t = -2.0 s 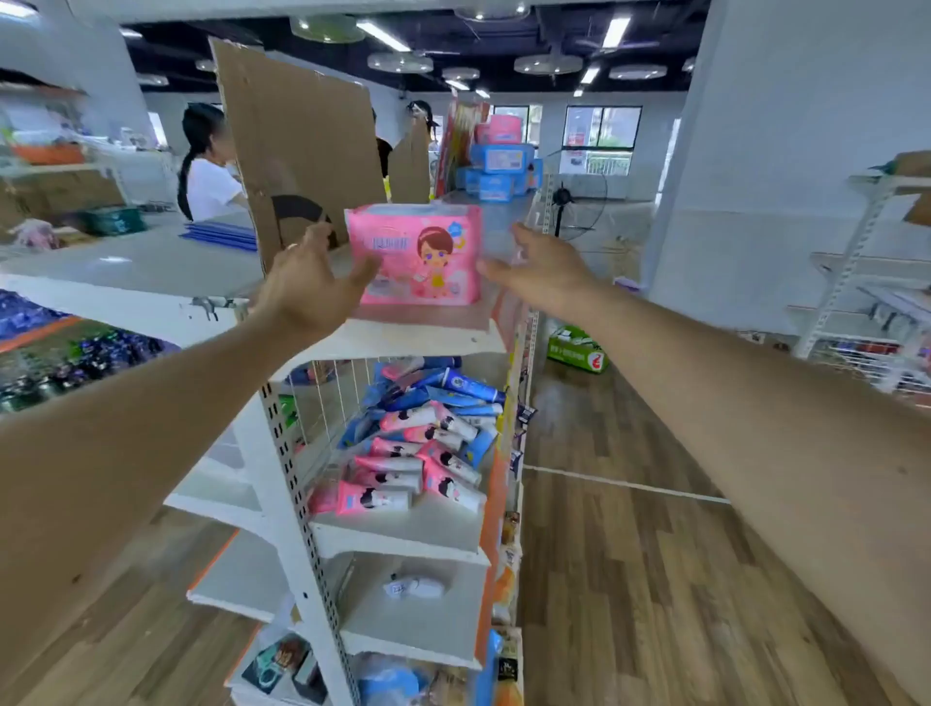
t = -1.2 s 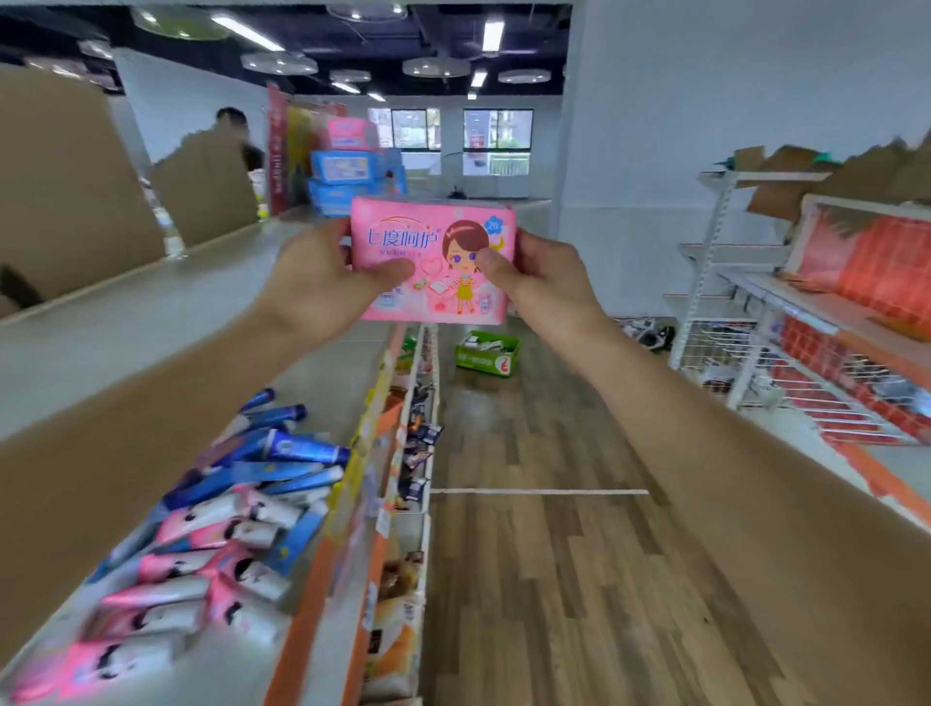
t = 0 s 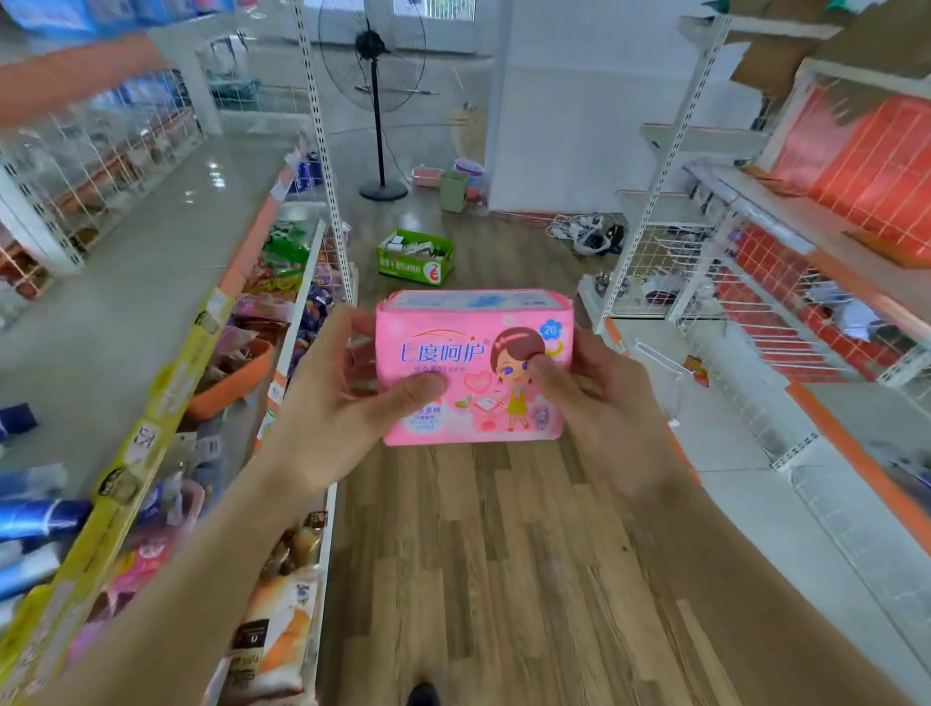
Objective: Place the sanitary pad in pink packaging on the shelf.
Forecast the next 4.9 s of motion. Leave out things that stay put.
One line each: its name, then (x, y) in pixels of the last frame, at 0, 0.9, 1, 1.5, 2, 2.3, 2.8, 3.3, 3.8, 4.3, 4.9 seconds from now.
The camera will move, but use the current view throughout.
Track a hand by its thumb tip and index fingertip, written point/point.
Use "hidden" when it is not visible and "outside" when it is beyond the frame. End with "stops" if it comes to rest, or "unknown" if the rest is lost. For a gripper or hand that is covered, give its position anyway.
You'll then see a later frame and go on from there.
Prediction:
pink sanitary pad pack with cartoon girl: (474, 367) (547, 183) (556, 168) (514, 139) (471, 96) (485, 96) (473, 75) (387, 81) (314, 75) (285, 80) (248, 114)
left hand: (445, 386)/(400, 344) (533, 181)/(506, 174) (543, 166)/(516, 159) (502, 138)/(487, 129) (461, 91)/(449, 94) (477, 94)/(466, 93) (467, 70)/(458, 68) (381, 77)/(368, 79) (313, 75)/(300, 77) (287, 86)/(280, 80) (253, 121)/(243, 119)
right hand: (531, 362)/(524, 335) (581, 173)/(569, 171) (588, 158)/(575, 157) (538, 129)/(528, 132) (490, 90)/(484, 94) (500, 89)/(497, 94) (485, 71)/(479, 74) (397, 74)/(391, 82) (320, 71)/(316, 73) (292, 80)/(283, 76) (257, 113)/(245, 106)

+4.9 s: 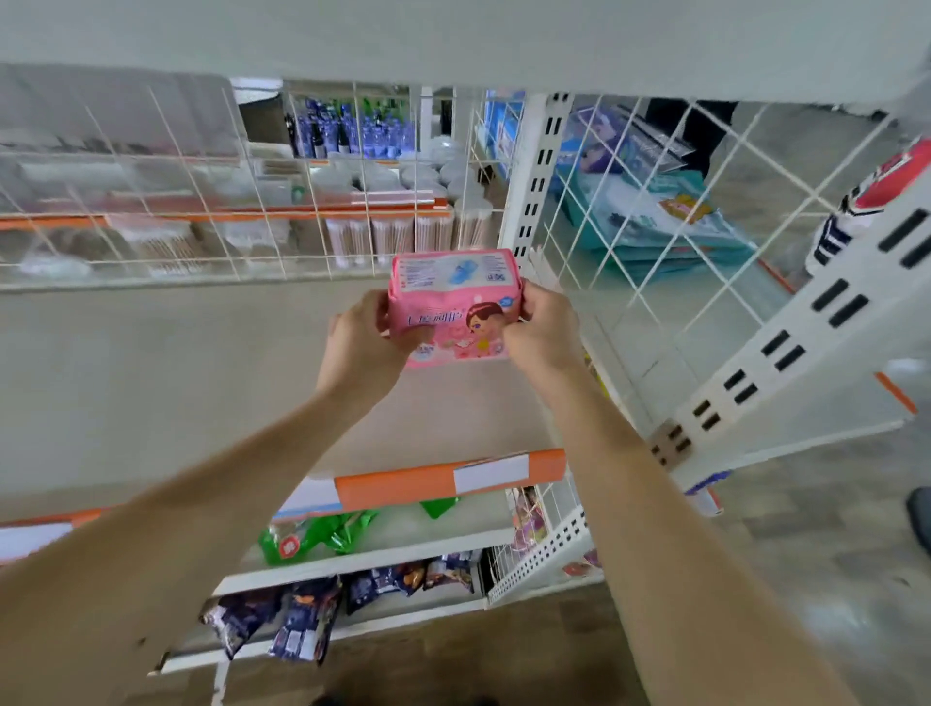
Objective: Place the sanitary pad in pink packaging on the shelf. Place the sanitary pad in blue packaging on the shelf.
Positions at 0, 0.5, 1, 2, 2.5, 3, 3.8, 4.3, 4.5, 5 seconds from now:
pink sanitary pad pack with cartoon girl: (454, 306) (458, 270) (461, 259) stops
left hand: (430, 328)/(409, 308) (437, 290)/(416, 281) (447, 278)/(420, 263) (440, 378)/(404, 325) (464, 380)/(398, 288) (430, 445)/(368, 334) unknown
right hand: (489, 319)/(492, 286) (495, 277)/(491, 268) (504, 266)/(503, 253) (455, 349)/(489, 275) (474, 352)/(488, 271) (459, 385)/(474, 268) unknown

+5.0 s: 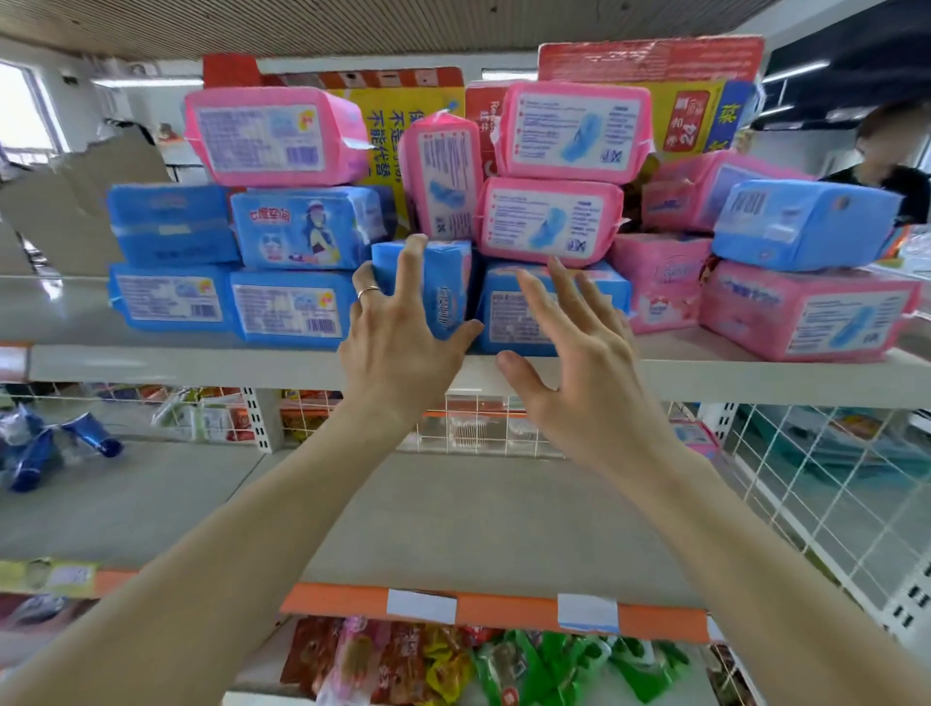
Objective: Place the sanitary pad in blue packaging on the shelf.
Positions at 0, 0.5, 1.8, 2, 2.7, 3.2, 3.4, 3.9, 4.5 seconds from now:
blue sanitary pad pack with cartoon girl: (428, 287) (423, 255) (597, 594) (623, 602) (733, 565) (738, 560) (765, 565) (678, 566) (400, 577)
left hand: (479, 321)/(420, 237) (444, 283)/(385, 189) (550, 626)/(526, 539) (609, 607)/(601, 525) (724, 636)/(625, 535) (706, 570)/(669, 513) (727, 557)/(710, 527) (633, 545)/(633, 543) (362, 570)/(367, 563)
right hand: (501, 352)/(526, 267) (504, 360)/(524, 271) (670, 646)/(663, 574) (686, 614)/(706, 521) (776, 577)/(766, 520) (798, 580)/(801, 541) (807, 572)/(802, 545) (716, 572)/(724, 585) (428, 580)/(428, 568)

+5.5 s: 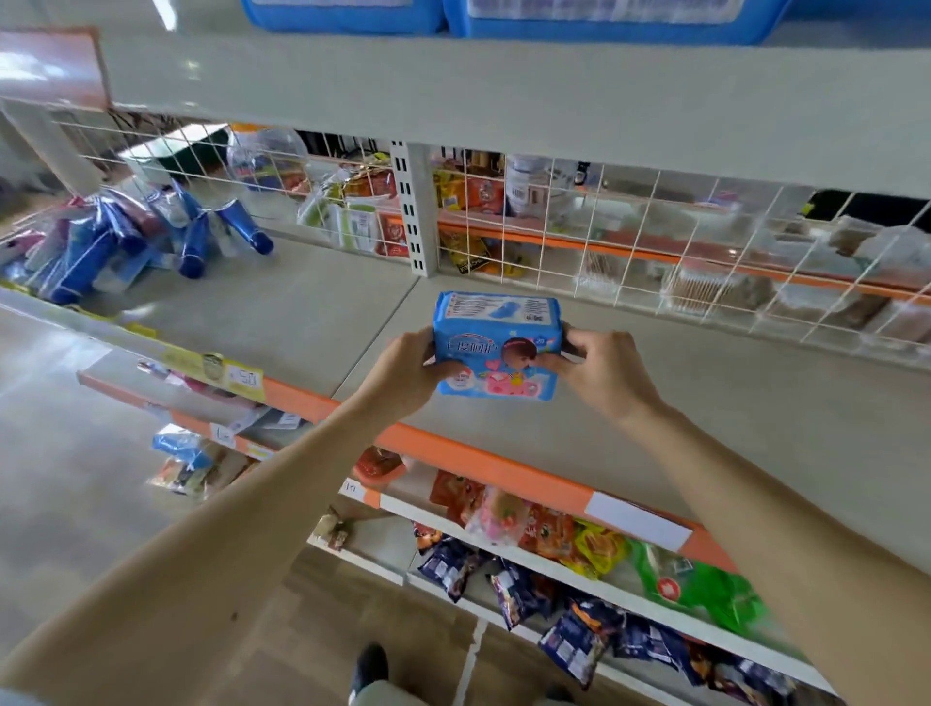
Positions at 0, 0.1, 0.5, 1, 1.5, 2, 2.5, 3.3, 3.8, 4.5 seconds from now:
blue sanitary pad pack with cartoon girl: (496, 345) (492, 335) (467, 304) (462, 277) (463, 261) stops
left hand: (455, 364)/(453, 341) (451, 351)/(449, 329) (433, 316)/(429, 306) (432, 291)/(420, 292) (439, 275)/(421, 279) (423, 286)/(402, 280) (463, 352)/(446, 290) (467, 533)/(460, 381) outside/(610, 460) unknown
right hand: (537, 357)/(545, 327) (531, 348)/(540, 317) (499, 319)/(509, 304) (488, 290)/(502, 289) (485, 274)/(501, 284) (472, 298)/(517, 248) (495, 327)/(529, 261) (553, 532)/(660, 355) unknown

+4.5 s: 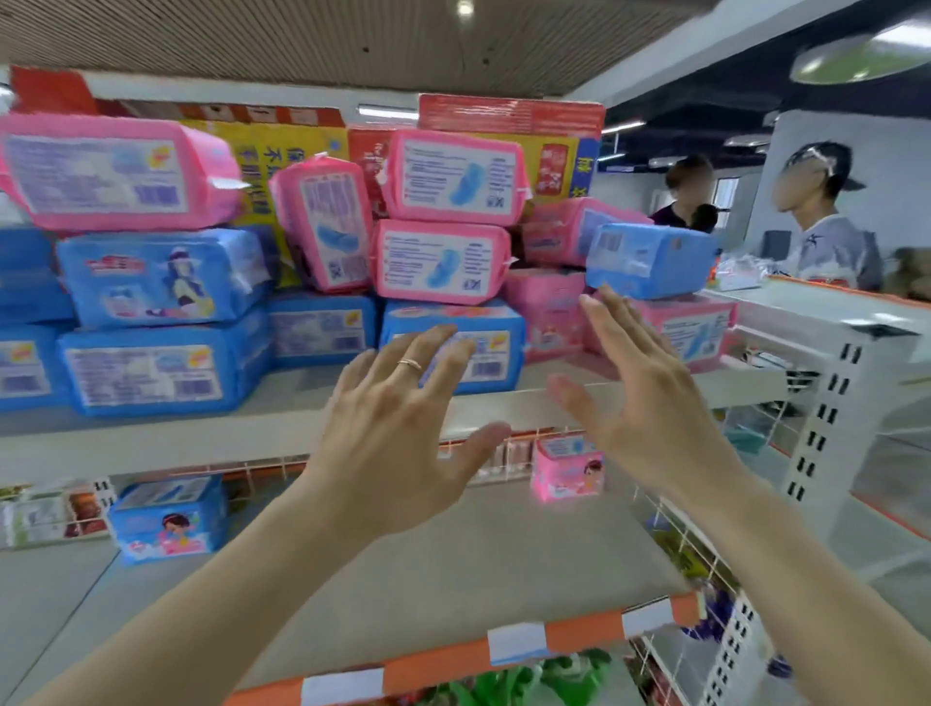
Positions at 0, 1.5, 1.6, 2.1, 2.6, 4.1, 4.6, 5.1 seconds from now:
small blue sanitary pad pack with red logo: (650, 261) (450, 351) (375, 405) (184, 703) (316, 678) (305, 631) (309, 607) (389, 530)
left hand: (504, 419)/(465, 346) (366, 422)/(339, 345) (276, 483)/(261, 406) outside outside/(271, 645) (249, 656)/(254, 626) (259, 652)/(245, 611) (365, 558)/(360, 525)
right hand: (545, 375)/(587, 289) (513, 409)/(619, 314) (448, 462)/(503, 373) outside/(281, 653) outside/(377, 678) (349, 628)/(331, 636) (351, 641)/(347, 605) (417, 546)/(409, 529)

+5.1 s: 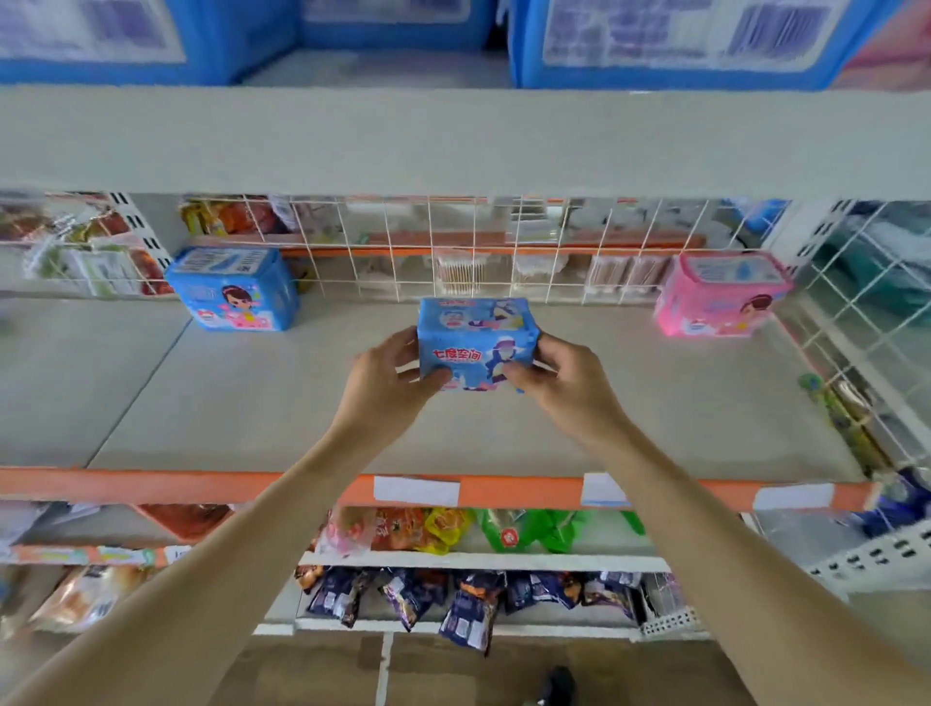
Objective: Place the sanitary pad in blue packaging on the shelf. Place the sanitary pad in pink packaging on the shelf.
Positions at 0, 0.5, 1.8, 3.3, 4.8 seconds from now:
small blue sanitary pad pack with red logo: (476, 344) (432, 327) (407, 301) stops
left hand: (444, 372)/(439, 332) (410, 348)/(398, 320) (397, 336)/(373, 301) (212, 549)/(166, 392) unknown
right hand: (510, 368)/(501, 346) (467, 338)/(461, 330) (438, 322)/(472, 275) (374, 527)/(433, 335) outside

